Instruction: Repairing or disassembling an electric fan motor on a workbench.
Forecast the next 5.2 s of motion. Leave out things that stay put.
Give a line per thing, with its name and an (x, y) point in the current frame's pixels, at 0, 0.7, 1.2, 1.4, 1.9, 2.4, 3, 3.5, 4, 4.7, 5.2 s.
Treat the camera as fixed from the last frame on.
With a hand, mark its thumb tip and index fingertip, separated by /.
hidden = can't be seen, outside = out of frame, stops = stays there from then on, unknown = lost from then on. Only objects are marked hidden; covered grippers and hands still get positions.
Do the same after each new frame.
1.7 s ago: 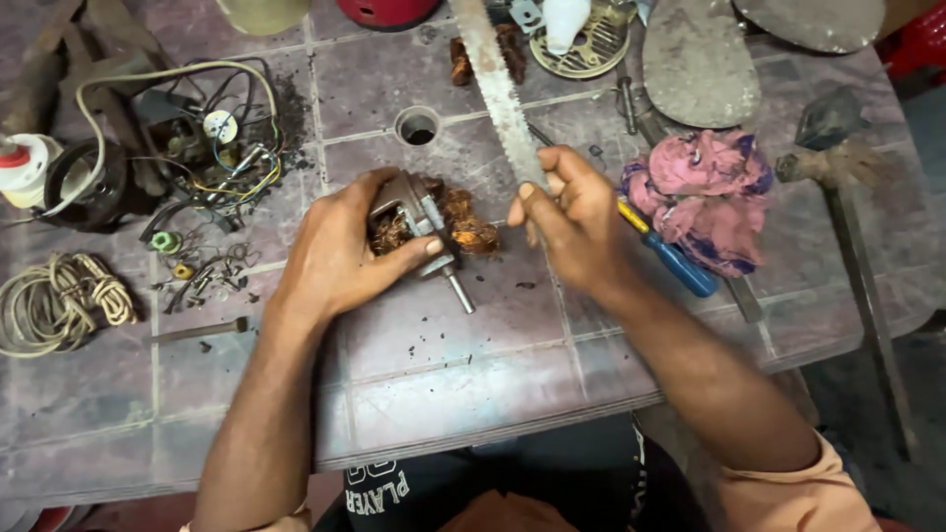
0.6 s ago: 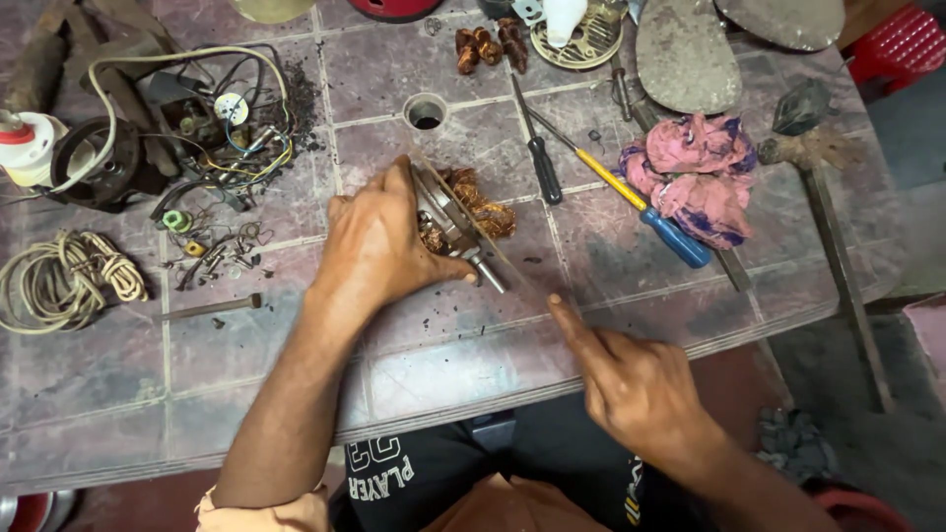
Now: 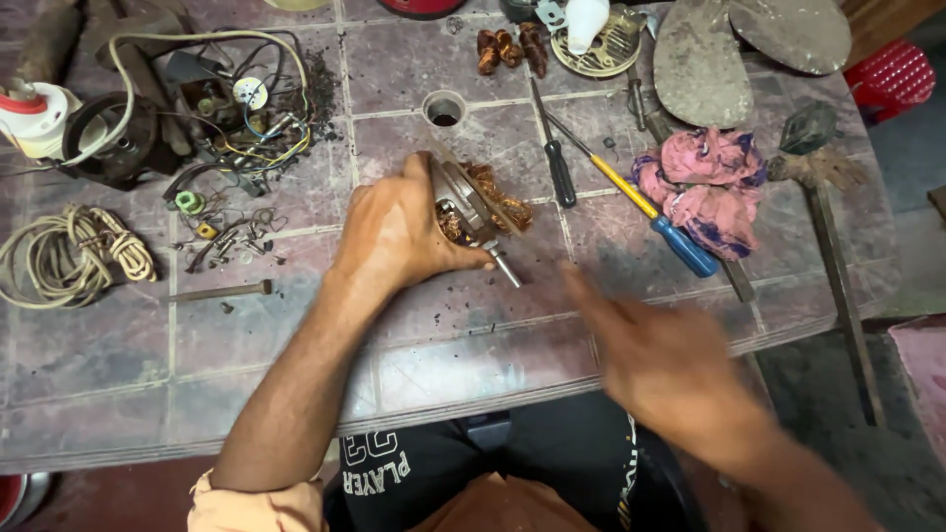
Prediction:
long serrated saw blade: (510, 225) (451, 170) (456, 187) (524, 244) (524, 232) (507, 220) (467, 180) (453, 165) (455, 165) (507, 231) (519, 248)
left hand: (482, 261)/(418, 172) (484, 265)/(419, 184) (487, 258)/(421, 184) (488, 262)/(418, 183) (487, 264)/(419, 186) (489, 262)/(419, 185) (489, 260)/(419, 187) (488, 265)/(422, 192) (493, 262)/(424, 188) (486, 271)/(425, 178) (487, 268)/(430, 177)
right hand: (609, 354)/(573, 261) (547, 273)/(509, 210) (541, 274)/(508, 210) (631, 356)/(574, 267) (645, 325)/(594, 262) (636, 328)/(586, 259) (547, 278)/(511, 214) (547, 265)/(514, 208) (543, 273)/(511, 209) (602, 350)/(562, 268) (619, 376)/(569, 289)

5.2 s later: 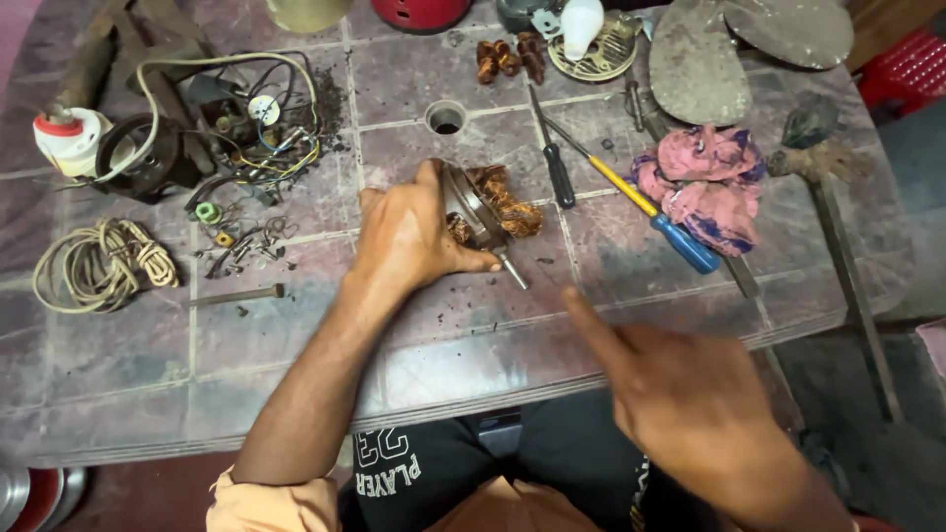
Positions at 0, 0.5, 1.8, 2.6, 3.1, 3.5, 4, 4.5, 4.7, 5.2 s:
long serrated saw blade: (517, 247) (527, 255) (537, 172) (512, 232) (524, 252) (557, 276) (547, 266) (556, 253) (467, 178) (429, 138)
left hand: (489, 268)/(432, 181) (493, 264)/(431, 179) (485, 274)/(441, 157) (491, 265)/(439, 175) (493, 263)/(429, 181) stops
right hand: (618, 371)/(566, 286) (618, 373)/(568, 285) (623, 312)/(622, 300) (589, 332)/(591, 318) (598, 330)/(597, 317) (637, 355)/(650, 359) (624, 344)/(645, 356) (633, 322)/(649, 334) (529, 240)/(538, 250) (508, 224)/(516, 206)

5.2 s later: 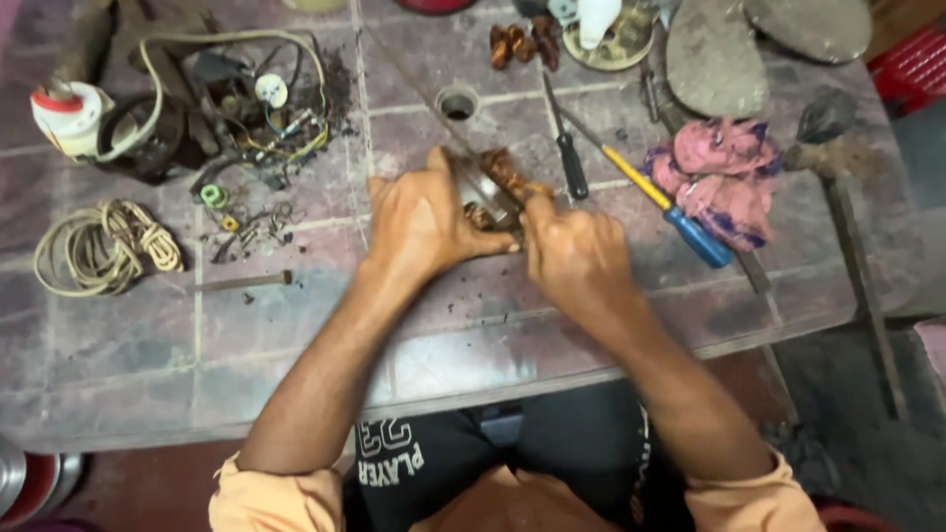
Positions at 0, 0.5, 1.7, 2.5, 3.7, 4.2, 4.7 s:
long serrated saw blade: (449, 130) (457, 145) (567, 250) (487, 178) (545, 246) (538, 235) (540, 239)
right hand: (526, 219)/(534, 201) (546, 238)/(549, 221) (648, 332)/(670, 331) (531, 229)/(545, 233) (631, 332)/(654, 336) (623, 313)/(645, 319) (616, 317)/(643, 324)

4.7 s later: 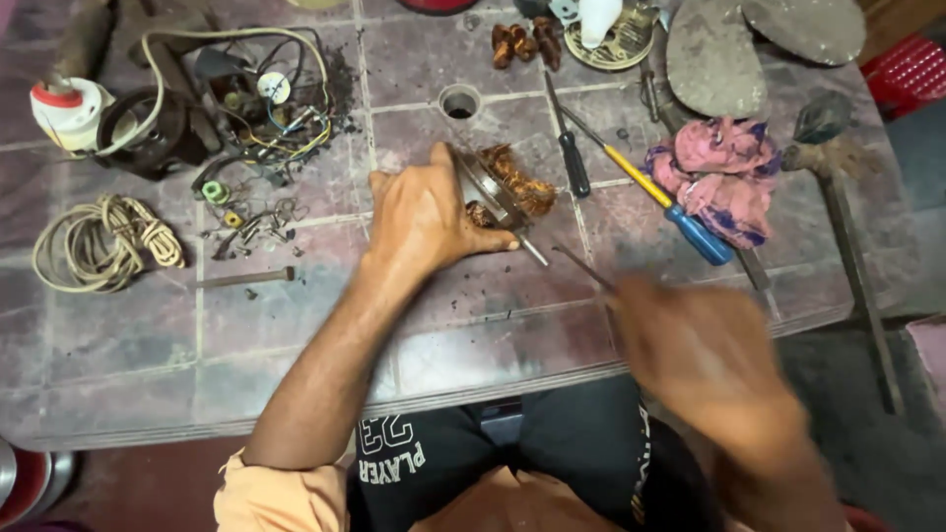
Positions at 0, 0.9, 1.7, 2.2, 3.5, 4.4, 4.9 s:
long serrated saw blade: (540, 231) (491, 177) (539, 216) (558, 241) (457, 154) (492, 185) (518, 217)
right hand: (613, 307)/(639, 314) (541, 231)/(551, 231) (625, 300)/(642, 305) (632, 315)/(650, 321) (545, 233)/(554, 239) (568, 258)/(573, 260) (601, 292)/(606, 286)

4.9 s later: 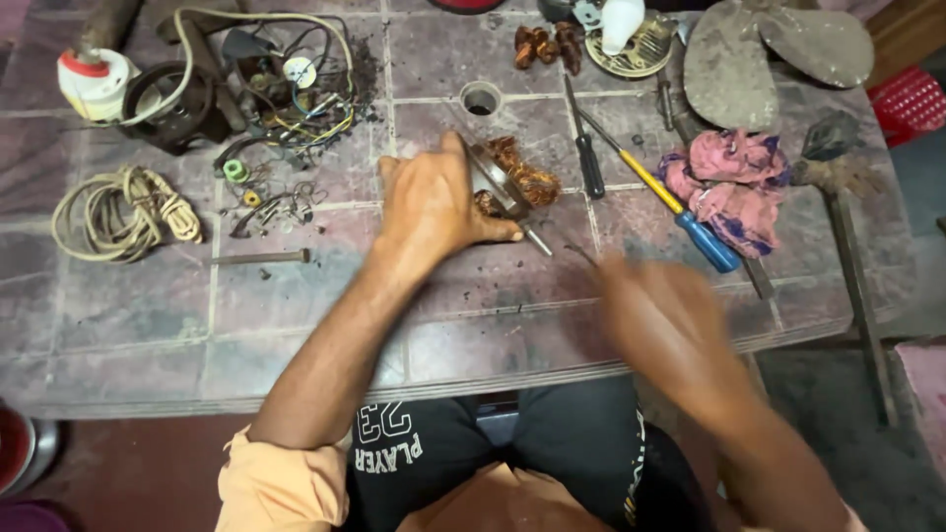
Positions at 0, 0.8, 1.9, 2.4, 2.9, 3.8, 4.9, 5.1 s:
fan motor stator with copper windings: (500, 180) (499, 185) (512, 193) (512, 205) (515, 201) (520, 210) (501, 208) (491, 200)
long serrated saw blade: (529, 207) (510, 177) (486, 68) (565, 81) (520, 97) (596, 78) (606, 109) (549, 115)
left hand: (513, 236)/(448, 151) (512, 238)/(451, 164) (517, 251)/(472, 162) (507, 264)/(482, 173) (510, 261)/(483, 168) (515, 270)/(491, 182) (493, 261)/(481, 163) (480, 249)/(482, 162)
right hand: (608, 284)/(613, 278) (583, 257)/(582, 260) (582, 170)/(590, 178) (568, 161)/(563, 148) (524, 194)/(529, 155) (591, 128)/(581, 130) (555, 152)/(559, 121) (527, 171)/(529, 147)

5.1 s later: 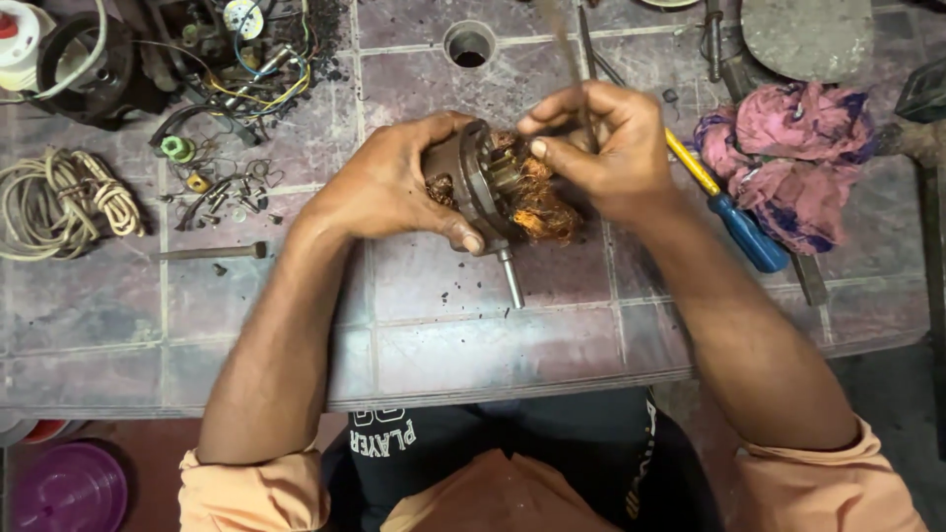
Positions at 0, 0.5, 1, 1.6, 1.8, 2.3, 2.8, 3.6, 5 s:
fan motor stator with copper windings: (488, 186) (492, 168) (485, 167) (477, 181) (485, 204) (520, 171) (520, 145) (520, 145) (505, 131)
long serrated saw blade: (571, 66) (563, 57) (565, 47) (559, 37) (557, 37) (664, 14) (674, 16) (570, 16) outside
left hand: (472, 253)/(479, 130) (470, 202)/(477, 109) (457, 187)/(477, 108) (449, 233)/(480, 109) (465, 267)/(493, 151) (497, 220)/(511, 102) (490, 155)/(516, 87) (507, 172)/(523, 79) (508, 184)/(492, 61)
right hand: (538, 144)/(541, 111) (531, 132)/(535, 121) (534, 131)/(535, 119) (530, 149)/(533, 132) (526, 158)/(534, 149) (566, 147)/(585, 83) (577, 148)/(597, 81) (563, 155)/(585, 58) (711, 44)/(647, 47)

